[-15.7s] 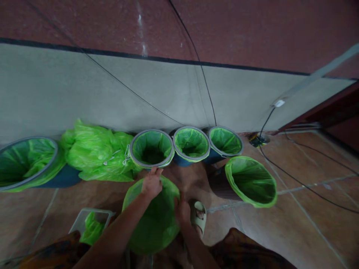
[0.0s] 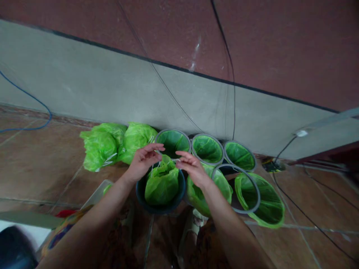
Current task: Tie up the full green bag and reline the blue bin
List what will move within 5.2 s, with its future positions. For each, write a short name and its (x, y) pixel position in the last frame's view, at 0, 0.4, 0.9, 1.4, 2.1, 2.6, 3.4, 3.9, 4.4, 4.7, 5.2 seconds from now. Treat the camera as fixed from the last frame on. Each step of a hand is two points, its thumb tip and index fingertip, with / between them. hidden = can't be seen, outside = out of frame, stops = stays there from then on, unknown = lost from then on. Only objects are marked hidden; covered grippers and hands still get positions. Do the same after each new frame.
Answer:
full green drawstring bag: (162, 183) (164, 186) (163, 188) stops
left hand: (163, 156)/(164, 147) (169, 159)/(171, 158) (167, 162)/(169, 169) (175, 171)/(175, 179) (169, 173)/(178, 173) (173, 170)/(183, 165) (173, 168)/(176, 166) (162, 171)/(161, 176) (173, 170)/(172, 173) (177, 174)/(176, 179) (172, 169)/(170, 169)
right hand: (178, 163)/(177, 154) (178, 157)/(176, 161) (182, 166)/(178, 160) (184, 160)/(185, 155) (187, 175)/(181, 166) (190, 160)/(187, 157) (177, 165)/(174, 168) (187, 176)/(184, 176) (176, 170)/(179, 179) (173, 167)/(174, 172) (174, 170)/(175, 175)

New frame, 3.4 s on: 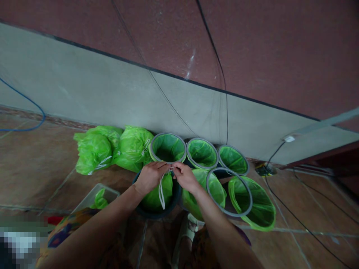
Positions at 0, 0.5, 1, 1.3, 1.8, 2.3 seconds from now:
left hand: (167, 172)/(170, 169) (157, 175)/(156, 180) (168, 174)/(166, 176) (171, 177)/(170, 182) (166, 173)/(164, 172) (166, 173)/(171, 172)
right hand: (172, 169)/(169, 171) (182, 180)/(179, 180) (171, 173)/(173, 182) (168, 170)/(168, 176) (168, 174)/(169, 178) (173, 174)/(168, 176)

